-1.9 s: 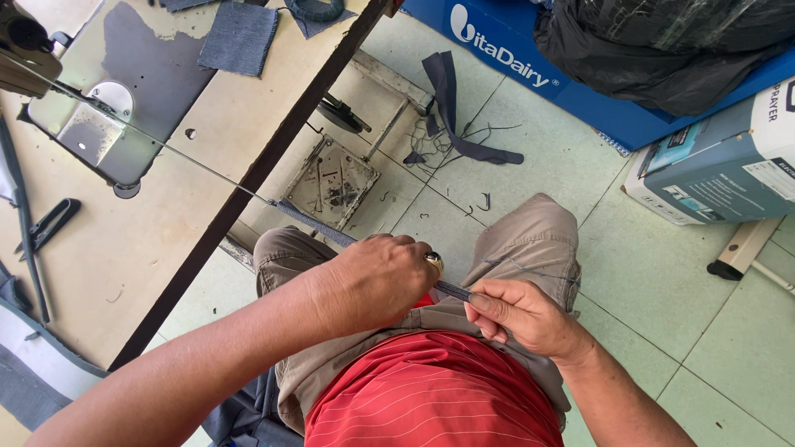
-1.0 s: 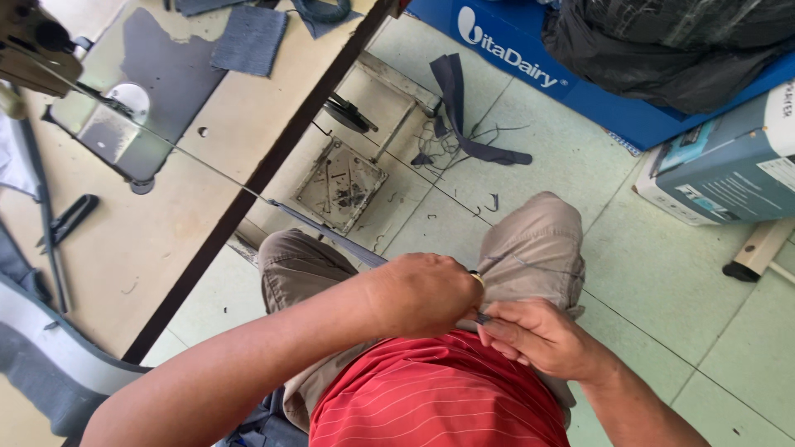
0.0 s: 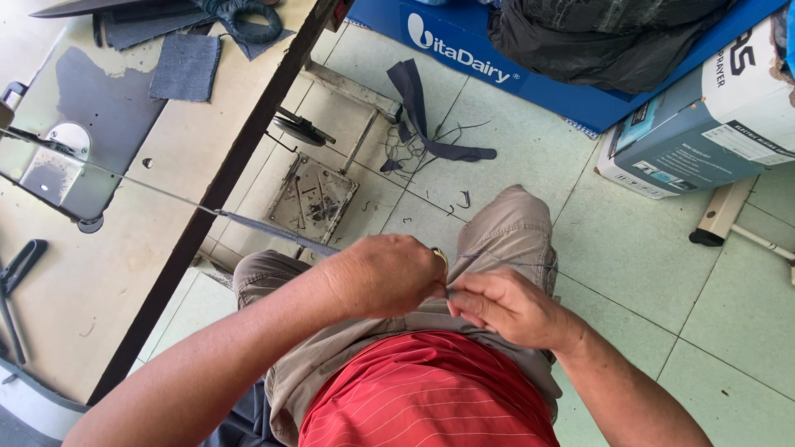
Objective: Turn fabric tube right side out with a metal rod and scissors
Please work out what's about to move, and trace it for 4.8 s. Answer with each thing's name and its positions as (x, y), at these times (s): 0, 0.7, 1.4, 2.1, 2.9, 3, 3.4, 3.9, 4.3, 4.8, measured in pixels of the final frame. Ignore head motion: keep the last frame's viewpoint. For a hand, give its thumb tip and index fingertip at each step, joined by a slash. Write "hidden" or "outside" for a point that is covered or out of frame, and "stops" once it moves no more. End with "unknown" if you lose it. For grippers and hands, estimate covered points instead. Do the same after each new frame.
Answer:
narrow gray-blue fabric tube: (325, 251) (353, 246) (372, 267) (373, 251) (358, 251) (364, 255) (379, 252) (378, 242) (392, 252) (385, 234)
thin metal rod: (106, 171) (133, 171) (132, 179) (160, 177) (173, 174) (183, 178) (219, 181) (218, 171) (223, 175) (216, 164)
left hand: (433, 285)/(424, 294) (446, 277)/(443, 287) (487, 315)/(491, 315) (485, 291)/(470, 289) (486, 282)/(471, 292) (498, 287)/(481, 297) (521, 290)/(505, 302) (513, 271)/(497, 283) (556, 285)/(534, 301) (522, 262)/(508, 279)
right hand: (455, 294)/(452, 318) (498, 291)/(492, 315) (529, 319)/(517, 336) (527, 302)/(521, 324) (523, 303)/(518, 326) (533, 308)/(530, 329) (554, 309)/(553, 333) (525, 284)/(530, 310) (578, 300)/(566, 315) (568, 272)/(559, 292)

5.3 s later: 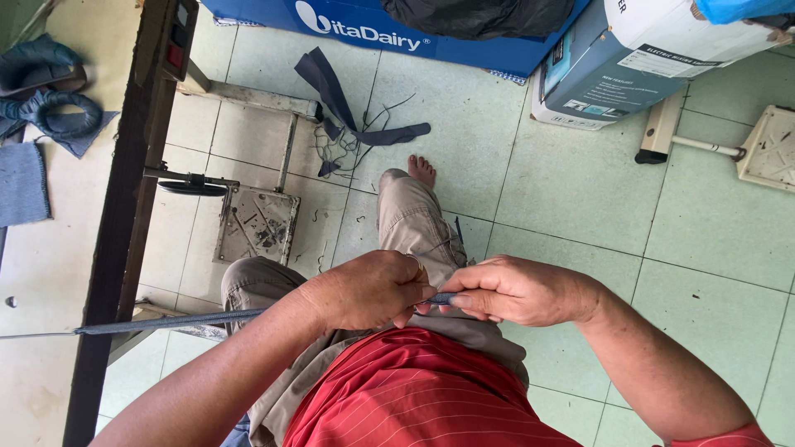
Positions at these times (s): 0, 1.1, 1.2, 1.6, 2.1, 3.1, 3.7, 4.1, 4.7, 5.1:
narrow gray-blue fabric tube: (258, 314) (220, 319) (246, 316) (273, 318) (289, 311) (289, 327) (297, 315) (296, 319) (304, 320) (312, 321)
thin metal rod: (37, 334) (6, 341) (10, 341) (33, 342) (43, 340) (33, 352) (59, 343) (60, 347) (67, 347) (72, 348)
left hand: (427, 289)/(423, 311) (390, 302)/(385, 307) (406, 301)/(395, 306) (426, 302)/(413, 304) (430, 296)/(424, 301) (444, 319)/(439, 320) (465, 299)/(456, 308) (470, 305)/(459, 315) (488, 304)/(479, 313) (499, 302)/(486, 312)
right hand: (450, 298)/(458, 316) (510, 281)/(521, 307) (507, 280)/(519, 305) (506, 283)/(517, 308) (513, 298)/(495, 309) (529, 309)/(533, 329) (524, 306)/(511, 321) (500, 309)/(485, 322) (529, 309)/(520, 319) (549, 309)/(523, 311)

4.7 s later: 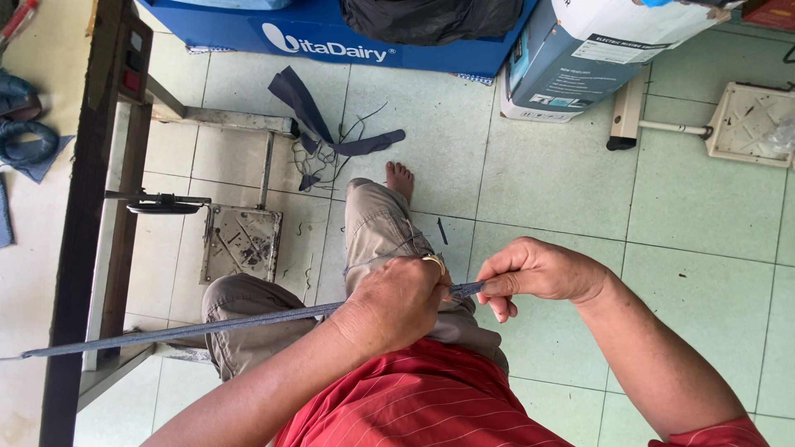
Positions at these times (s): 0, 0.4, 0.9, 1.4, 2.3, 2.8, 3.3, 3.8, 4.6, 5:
left hand: (440, 288)/(435, 299) (450, 285)/(442, 297) (450, 284)/(439, 297) (458, 289)/(454, 300) (478, 280)/(467, 292) (498, 287)/(490, 298) (492, 294)/(484, 304) (492, 293)/(487, 305) (487, 286)/(489, 304) (490, 284)/(486, 299)
right hand: (484, 290)/(476, 301) (498, 286)/(475, 292) (474, 292)/(458, 296) (506, 288)/(504, 302) (490, 291)/(489, 306) (517, 288)/(522, 308) (518, 296)/(526, 315) (530, 291)/(532, 309) (574, 270)/(574, 293) (507, 298)/(513, 311)

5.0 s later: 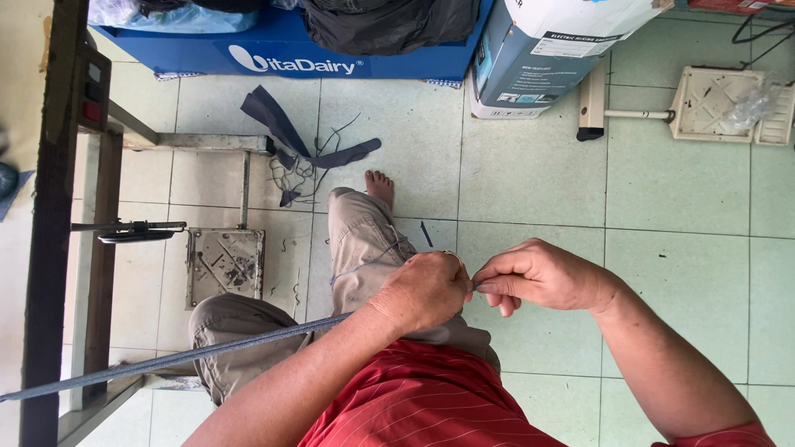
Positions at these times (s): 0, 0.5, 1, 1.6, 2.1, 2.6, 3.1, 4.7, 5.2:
narrow gray-blue fabric tube: (236, 345) (282, 331) (325, 311) (302, 354) outside outside outside outside outside
left hand: (463, 280)/(461, 295) (448, 312)/(448, 291) (274, 341)/(289, 341) (239, 408)/(245, 409) (262, 444)/(265, 441) outside outside outside unknown
right hand: (479, 292)/(486, 304) (482, 285)/(495, 302) (479, 262)/(478, 274) (433, 280)/(433, 287) outside outside outside unknown

